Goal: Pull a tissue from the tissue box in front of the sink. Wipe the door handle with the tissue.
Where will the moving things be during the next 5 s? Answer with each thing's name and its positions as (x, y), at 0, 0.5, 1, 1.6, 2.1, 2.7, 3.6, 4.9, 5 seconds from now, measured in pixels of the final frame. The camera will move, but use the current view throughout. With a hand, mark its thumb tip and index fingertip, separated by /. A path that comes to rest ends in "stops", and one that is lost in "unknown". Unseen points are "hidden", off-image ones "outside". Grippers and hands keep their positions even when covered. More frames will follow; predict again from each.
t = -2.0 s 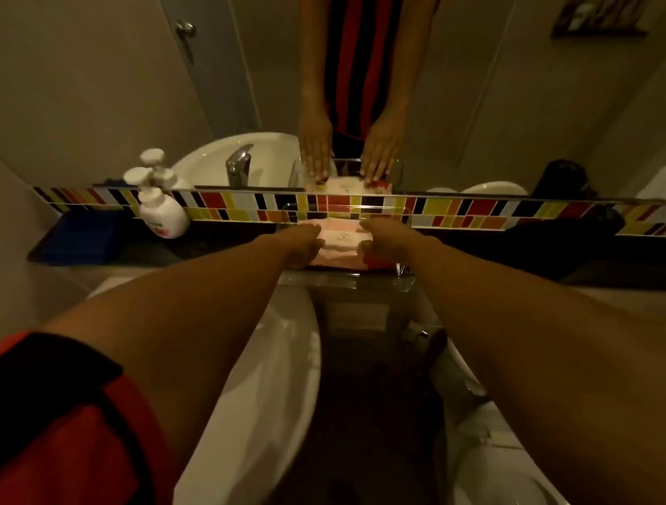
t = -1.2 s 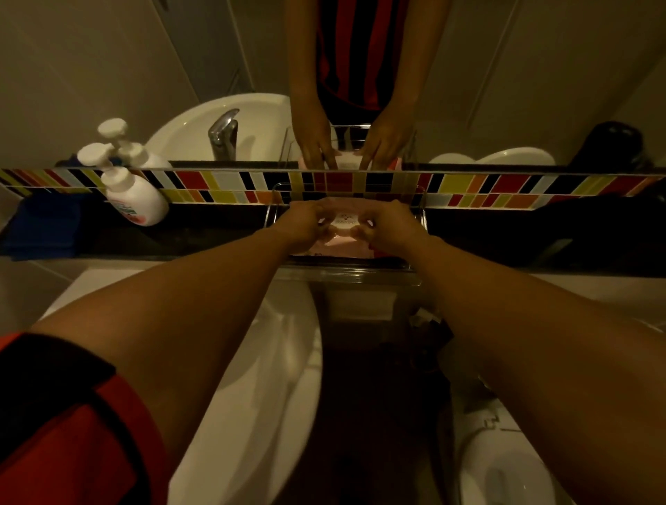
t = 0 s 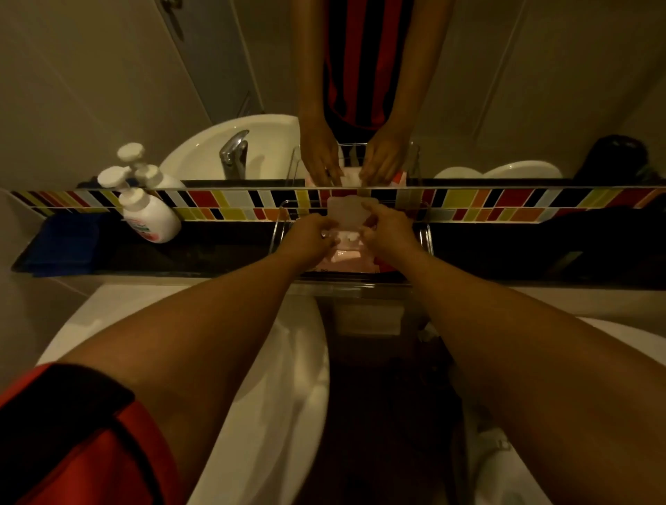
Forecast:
white tissue: (348, 238) (345, 232) (354, 216) (349, 212) (309, 226) outside hidden hidden hidden
left hand: (336, 237)/(334, 221) (330, 220)/(331, 220) (338, 215)/(339, 216) (342, 212)/(343, 206) (294, 218)/(292, 208) outside unknown
right hand: (362, 229)/(362, 203) (360, 228)/(356, 231) (372, 208)/(365, 208) (371, 192)/(363, 193) (325, 206)/(324, 205) outside unknown

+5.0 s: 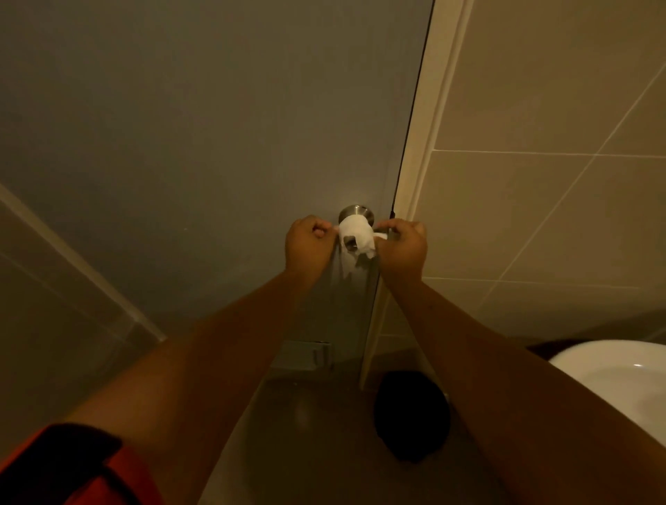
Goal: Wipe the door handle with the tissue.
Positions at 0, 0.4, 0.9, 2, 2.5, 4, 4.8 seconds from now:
left hand: (332, 231)/(329, 236) (352, 218)/(348, 224) (343, 223)/(345, 222) (343, 237)/(338, 227) (346, 242)/(346, 223) (351, 242)/(345, 224) (349, 241)/(343, 219)
right hand: (378, 239)/(380, 231) (365, 224)/(366, 228) (368, 226)/(362, 222) (371, 225)/(361, 232) (363, 244)/(370, 233) (356, 245)/(364, 221) (355, 244)/(363, 227)

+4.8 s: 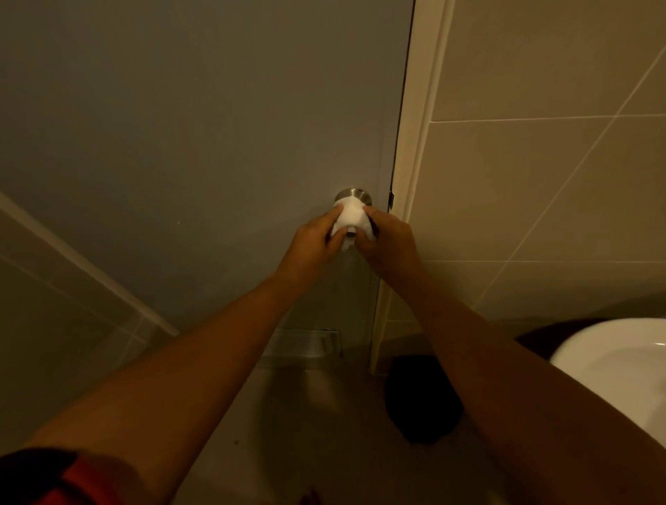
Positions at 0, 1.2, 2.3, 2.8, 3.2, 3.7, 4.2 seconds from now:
left hand: (346, 227)/(339, 204) (353, 232)/(347, 220) (345, 215)/(340, 215) (348, 211)/(345, 216) (348, 210)/(343, 222) (339, 220)/(342, 229) (338, 215)/(340, 220)
right hand: (352, 230)/(360, 211) (356, 226)/(351, 200) (359, 213)/(364, 210) (356, 205)/(358, 221) (355, 203)/(360, 216) (369, 212)/(369, 219) (368, 209)/(361, 228)

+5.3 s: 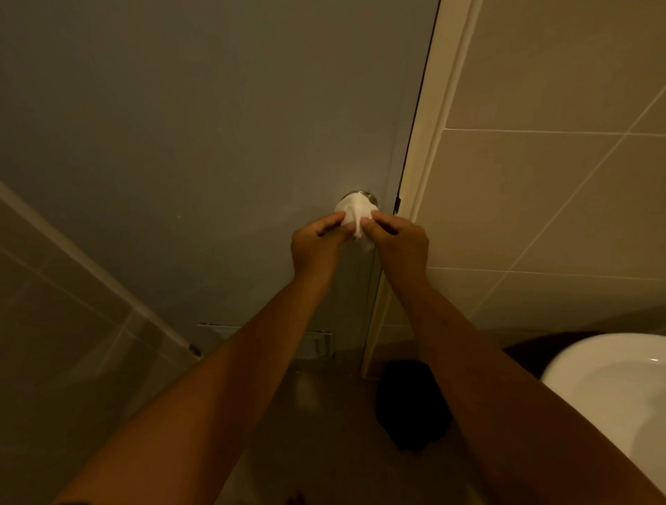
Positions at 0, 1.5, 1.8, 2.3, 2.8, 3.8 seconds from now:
white tissue: (356, 212) (360, 215) (357, 217) (355, 215) (355, 227) (370, 234)
left hand: (349, 226)/(339, 216) (350, 220)/(347, 208) (347, 226)/(344, 218) (345, 217)/(348, 216) (346, 233)/(337, 221) (363, 241)/(358, 233)
right hand: (367, 218)/(370, 213) (363, 233)/(371, 219) (359, 231)/(367, 207) (367, 216)/(366, 207) (370, 231)/(373, 224) (406, 235)/(405, 233)

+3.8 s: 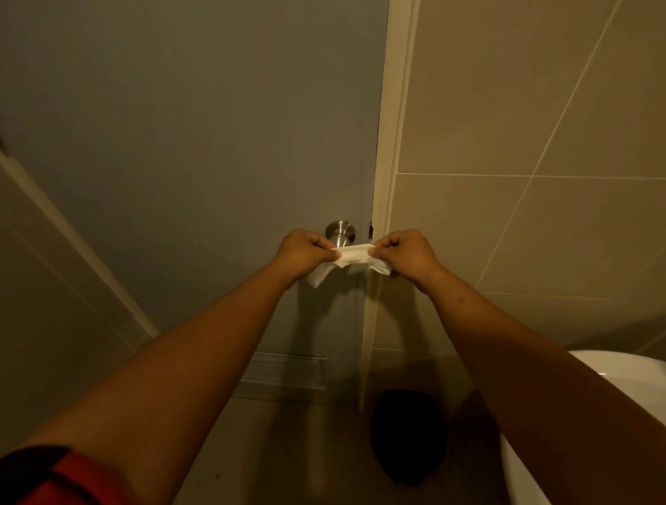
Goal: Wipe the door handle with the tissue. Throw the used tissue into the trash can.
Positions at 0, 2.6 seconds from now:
white tissue: (352, 257) (406, 426)

